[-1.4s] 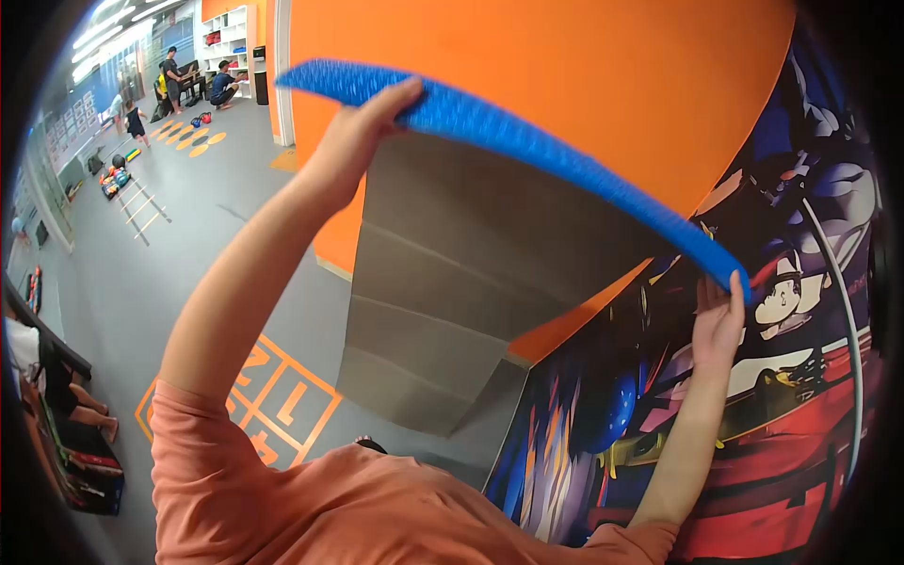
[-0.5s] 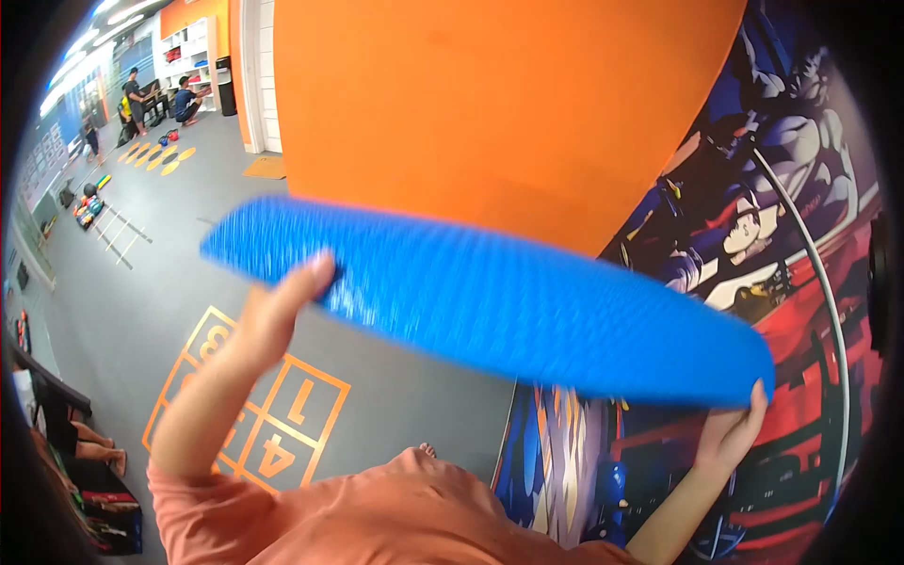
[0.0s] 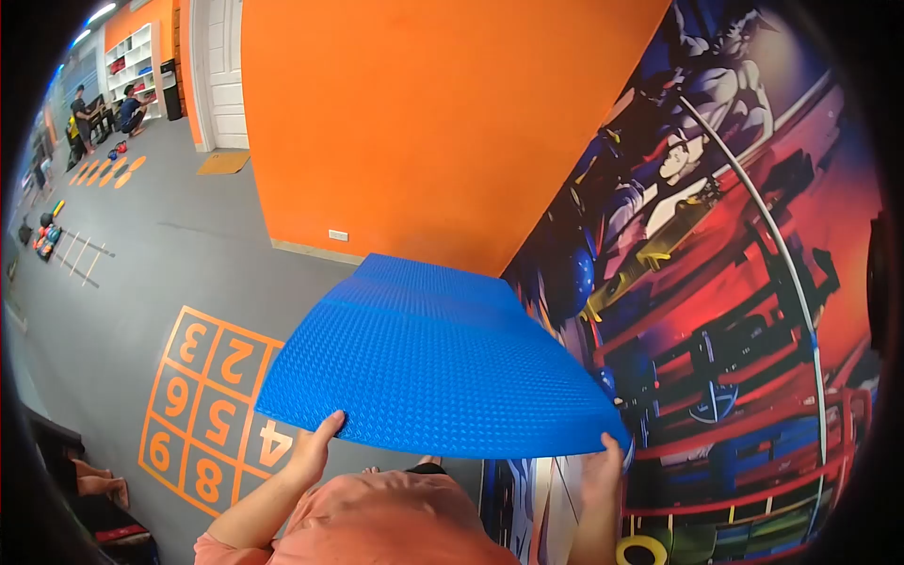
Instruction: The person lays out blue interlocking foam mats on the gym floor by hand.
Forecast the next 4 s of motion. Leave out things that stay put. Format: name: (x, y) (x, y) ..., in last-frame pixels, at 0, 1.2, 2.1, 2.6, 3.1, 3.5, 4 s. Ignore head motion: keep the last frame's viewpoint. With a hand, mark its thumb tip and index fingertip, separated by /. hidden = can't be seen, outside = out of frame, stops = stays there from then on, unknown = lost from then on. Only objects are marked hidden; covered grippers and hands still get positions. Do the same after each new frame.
blue folding foam mat: (431, 332) (400, 415) stops
left hand: (335, 415)/(338, 401) outside outside outside unknown
right hand: (608, 435)/(605, 417) outside outside outside outside unknown

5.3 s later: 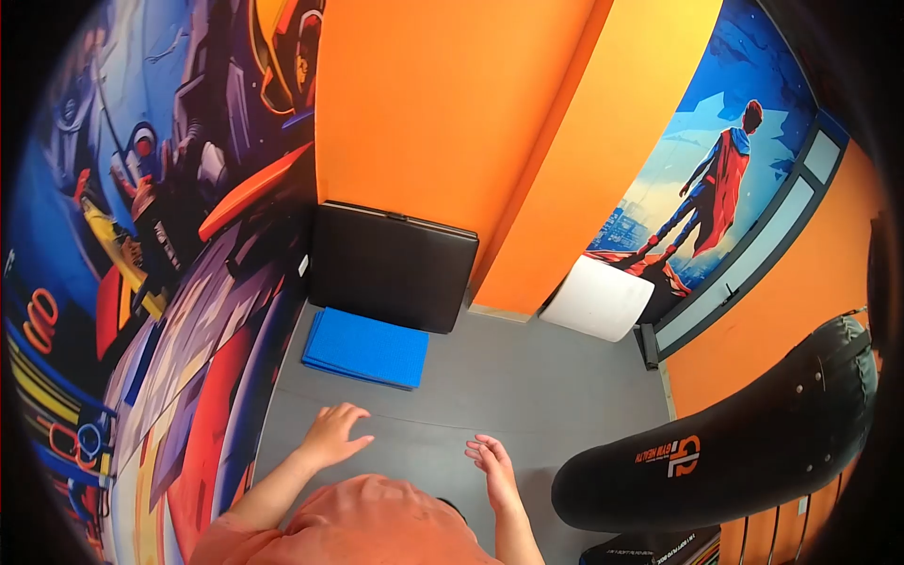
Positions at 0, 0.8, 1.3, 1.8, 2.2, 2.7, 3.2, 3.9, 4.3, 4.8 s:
blue folding foam mat: (367, 346) (367, 346) (367, 346) (367, 346) (367, 346) (367, 346) (367, 346) (367, 346) (367, 346) (362, 320)
left hand: (369, 436)/(364, 417) (474, 328)/(473, 329) (449, 268)/(446, 272) (448, 259)/(446, 265) (470, 261)/(470, 264) (490, 285)/(489, 286) (488, 279)/(484, 283) (450, 296)/(447, 301) (409, 359)/(398, 369) (394, 321)/(396, 337)
right hand: (484, 446)/(477, 439) (549, 305)/(540, 301) (533, 236)/(525, 236) (528, 218)/(523, 223) (509, 202)/(504, 205) (512, 207)/(504, 212) (511, 212)/(504, 216) (455, 274)/(447, 274) (444, 304)/(439, 302) (438, 305)/(434, 303)

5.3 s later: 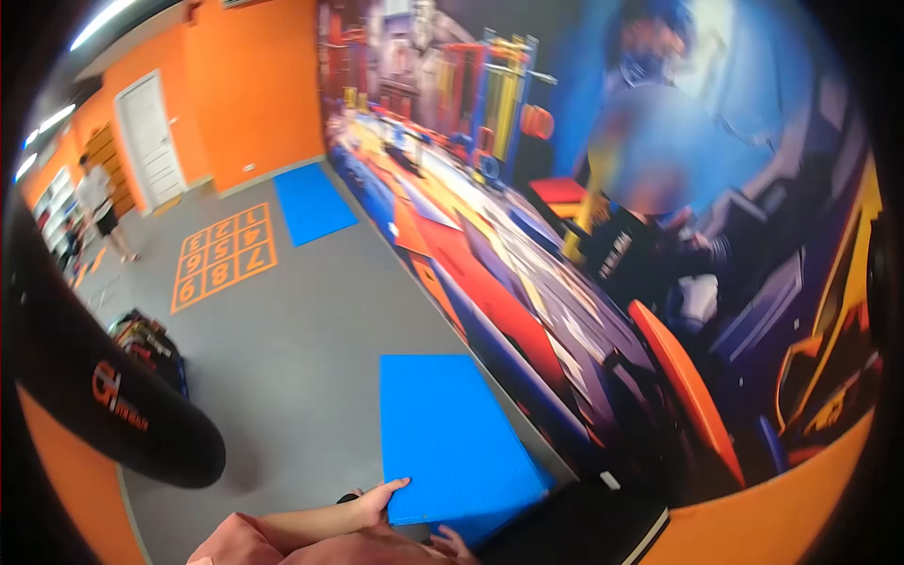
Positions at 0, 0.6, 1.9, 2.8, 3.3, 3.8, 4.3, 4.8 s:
blue folding foam mat: (449, 435) (292, 405) (318, 297) (295, 208) (271, 199) (249, 195) (233, 175) (230, 164)
left hand: (410, 481)/(415, 485) (246, 411)/(265, 432) (264, 342)/(259, 351) (257, 207)/(259, 213) (247, 203)/(251, 208) (230, 199)/(234, 202) (214, 174)/(216, 177) (216, 158)/(218, 161)
right hand: (456, 529)/(458, 519) (296, 398)/(310, 391) (336, 231)/(334, 234) (336, 163)/(339, 170) (307, 157)/(312, 162) (279, 158)/(284, 160) (262, 147)/(270, 148) (264, 141)/(266, 145)

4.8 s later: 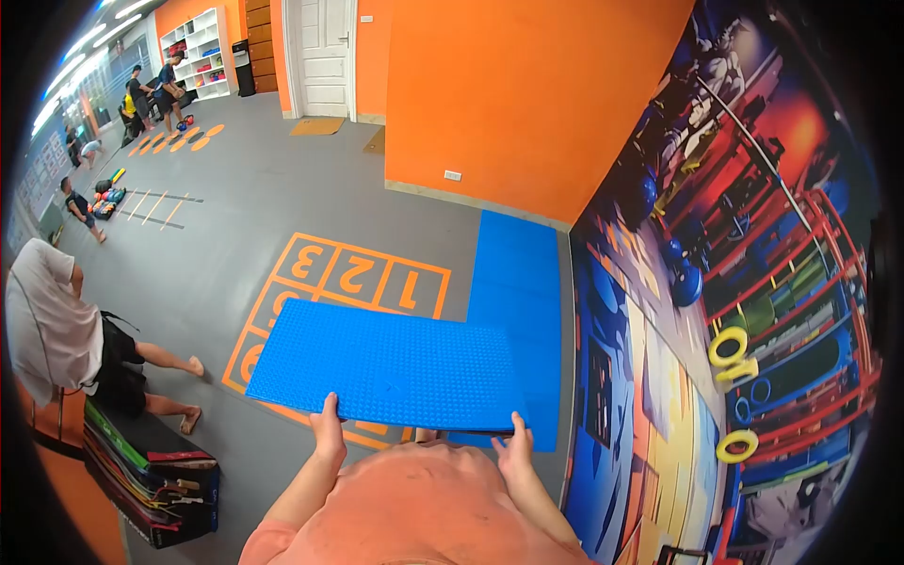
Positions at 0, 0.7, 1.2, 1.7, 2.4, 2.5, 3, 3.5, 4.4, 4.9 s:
blue folding foam mat: (386, 367) (365, 286) (386, 212) (425, 166) (445, 40) (442, 40) (388, 63) (359, 117) (363, 267) (388, 329)
left hand: (332, 395)/(339, 398) (316, 295)/(323, 297) (344, 226)/(352, 235) (390, 168)/(390, 173) (416, 28)/(418, 30) (407, 29)/(410, 31) (342, 71)/(341, 74) (307, 140)/(308, 144) (282, 347)/(283, 353) (235, 441)/(235, 444)
right hand: (515, 416)/(515, 417) (453, 289)/(461, 297) (455, 226)/(461, 233) (482, 173)/(485, 178) (517, 60)/(517, 62) (517, 57)/(515, 59) (482, 78)/(484, 82) (439, 146)/(445, 148) (421, 408)/(425, 416) (381, 505)/(380, 507)

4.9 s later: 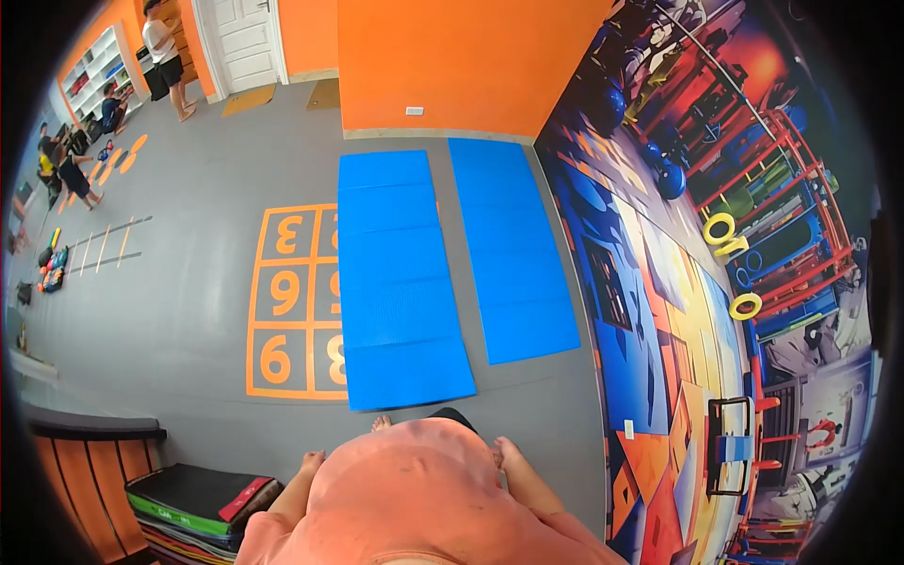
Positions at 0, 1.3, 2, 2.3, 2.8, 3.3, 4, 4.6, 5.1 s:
blue folding foam mat: (511, 243) (511, 243) (511, 243) (511, 243) (511, 243) (511, 243) (511, 243) (520, 270) (527, 266)
left hand: (322, 449)/(321, 452) (454, 441)/(444, 436) (538, 405)/(528, 403) (581, 416)/(569, 417) (557, 401)/(541, 393) (527, 385)/(522, 381) (467, 375)/(442, 364) (472, 383)/(446, 372) (465, 373)/(444, 364)
right hand: (497, 438)/(492, 442) (612, 418)/(612, 412) (653, 361)/(651, 353) (637, 363)/(631, 357) (589, 380)/(587, 368) (568, 357)/(568, 347) (554, 334)/(555, 321) (533, 342)/(539, 327) (539, 335)/(550, 323)

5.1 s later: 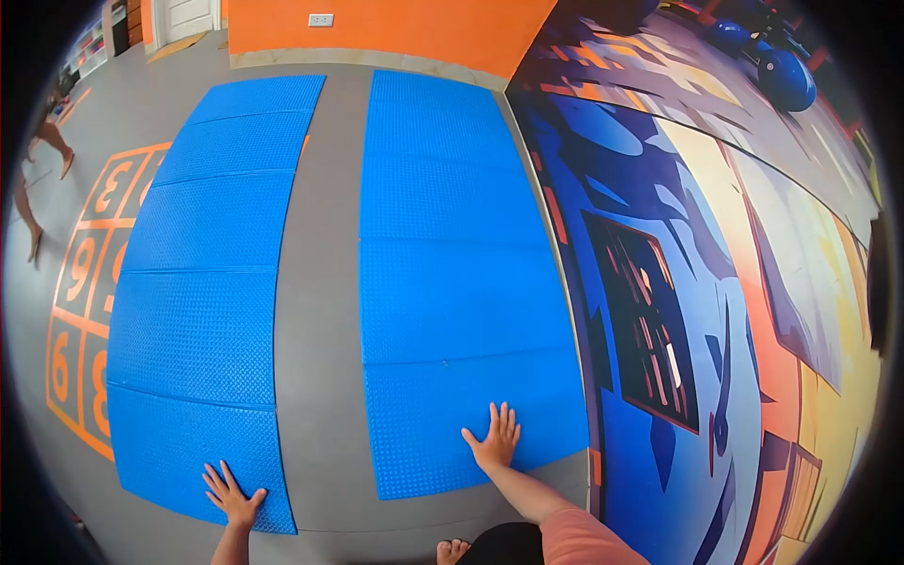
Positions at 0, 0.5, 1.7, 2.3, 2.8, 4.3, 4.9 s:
blue folding foam mat: (205, 271) (205, 271) (205, 271) (211, 276) (237, 287) (283, 248) (289, 239)
right hand: (465, 432)/(496, 405) (470, 403)/(501, 386) (428, 378)/(460, 349) (406, 398)/(425, 365) unknown

